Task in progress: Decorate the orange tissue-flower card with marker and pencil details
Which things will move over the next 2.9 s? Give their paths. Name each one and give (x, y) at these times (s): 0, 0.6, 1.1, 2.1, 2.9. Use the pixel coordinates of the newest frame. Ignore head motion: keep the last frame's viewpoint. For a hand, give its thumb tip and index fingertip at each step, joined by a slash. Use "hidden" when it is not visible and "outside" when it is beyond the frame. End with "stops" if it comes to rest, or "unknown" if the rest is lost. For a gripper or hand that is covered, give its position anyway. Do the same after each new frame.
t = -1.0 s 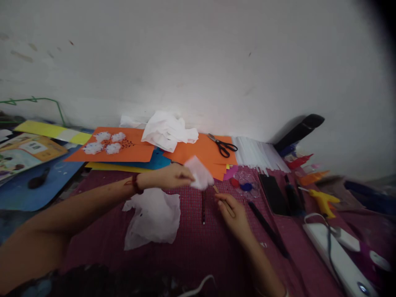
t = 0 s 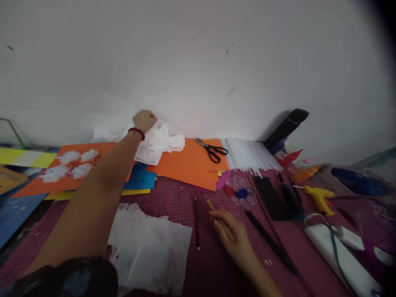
large crumpled white tissue: (158, 142) (159, 145) (148, 132) (131, 110) (147, 143)
left hand: (155, 120)/(154, 119) (162, 125)/(158, 123) (141, 93)/(146, 91) (94, 61)/(67, 21) (150, 160)/(154, 152)

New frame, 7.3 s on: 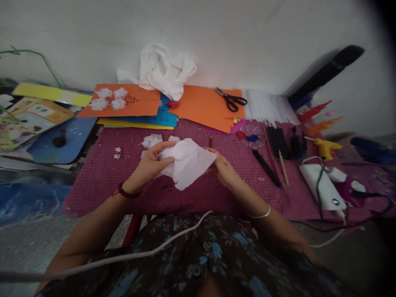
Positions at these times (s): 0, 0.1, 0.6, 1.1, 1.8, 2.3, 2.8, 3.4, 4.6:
square white tissue sheet: (191, 162) (195, 160) (226, 151) (196, 146) (195, 162) (194, 158) (195, 150) (195, 153) (194, 148)
ragged white tissue sheet: (167, 166) (174, 163) (201, 175) stops
left hand: (175, 159)/(175, 145) (180, 158)/(180, 144) (173, 154)/(175, 140) (183, 148)/(190, 143) (187, 161)/(194, 143) (182, 143)/(181, 146) (188, 155)/(187, 156) (178, 158)/(186, 137) (188, 158)/(184, 131)
right hand: (213, 152)/(201, 150) (227, 145)/(206, 149) (229, 142)/(228, 147) (212, 133)/(210, 137) (200, 155)/(195, 155) (204, 146)/(202, 147) (211, 139)/(209, 142) (205, 149)/(203, 146) (203, 144)/(202, 151)

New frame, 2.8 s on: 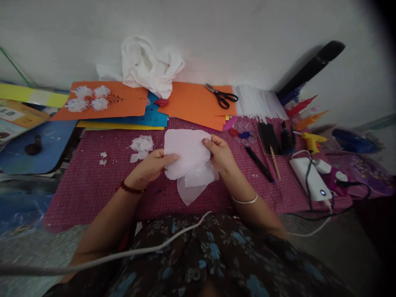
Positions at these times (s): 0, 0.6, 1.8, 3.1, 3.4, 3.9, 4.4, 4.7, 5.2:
left hand: (179, 157)/(178, 159) (169, 161)/(177, 139) (180, 161)/(174, 132) (176, 155)/(173, 154) (170, 147)/(168, 155) (170, 156)/(166, 161) (172, 155)/(167, 160) (172, 152)/(162, 130) (176, 155)/(172, 156)
right hand: (203, 139)/(201, 142) (197, 151)/(195, 147) (195, 145)/(194, 152) (200, 145)/(200, 149) (204, 140)/(209, 152) (203, 143)/(205, 147) (206, 140)/(211, 143) (206, 142)/(213, 132) (204, 146)/(207, 134)

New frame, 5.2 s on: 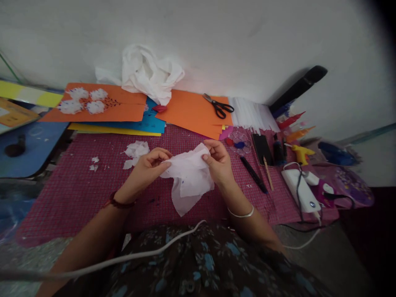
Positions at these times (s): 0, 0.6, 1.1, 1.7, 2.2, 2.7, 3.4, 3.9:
square white tissue sheet: (186, 162) (180, 164) (182, 162) (177, 170) (154, 147) (163, 154) (156, 145) (146, 142)
left hand: (173, 163)/(169, 164) (166, 162)/(168, 148) (166, 158)/(170, 151) (183, 173)/(183, 160) (154, 139)/(156, 143) (164, 151)/(161, 149) (152, 148)/(146, 146) (147, 144)/(143, 139)
right hand: (202, 156)/(205, 143) (192, 162)/(191, 151) (199, 152)/(201, 156) (186, 160)/(186, 163) (183, 135)/(176, 131) (161, 157)/(171, 156) (211, 136)/(208, 135) (218, 111)/(221, 108)

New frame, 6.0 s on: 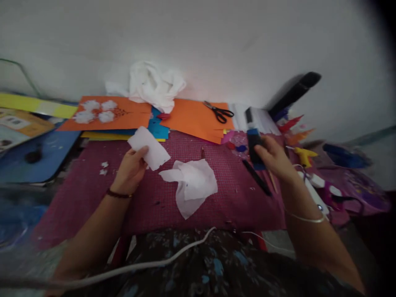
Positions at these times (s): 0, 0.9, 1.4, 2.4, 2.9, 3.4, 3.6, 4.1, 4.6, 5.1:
square white tissue sheet: (149, 148) (145, 149) (153, 149) (150, 147) (149, 148) (153, 151) (151, 150) (152, 150) (152, 149) (156, 154)
blue and black utility knife: hidden (183, 172) (190, 168) (191, 169) stops
left hand: (148, 144)/(147, 142) (146, 146)/(142, 141) (156, 154)/(151, 151) (157, 151)/(151, 148) (155, 149)/(152, 147) (166, 159)/(161, 151) (165, 158)/(159, 152) (164, 156)/(158, 151) (164, 156)/(158, 151) (170, 160)/(164, 154)

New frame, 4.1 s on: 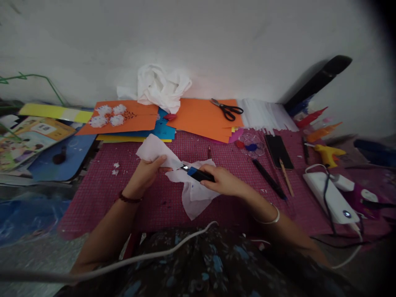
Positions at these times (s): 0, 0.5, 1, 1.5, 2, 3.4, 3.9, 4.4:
square white tissue sheet: (158, 151) (157, 151) (162, 155) (164, 154) (164, 154) (168, 160) (174, 156) (174, 157)
left hand: (169, 157)/(164, 152) (169, 157)/(164, 152) (175, 161)/(170, 155) (175, 162)/(170, 158) (174, 162)/(169, 155) (180, 171)/(175, 167) (178, 164)/(170, 169) (177, 163)/(171, 165)

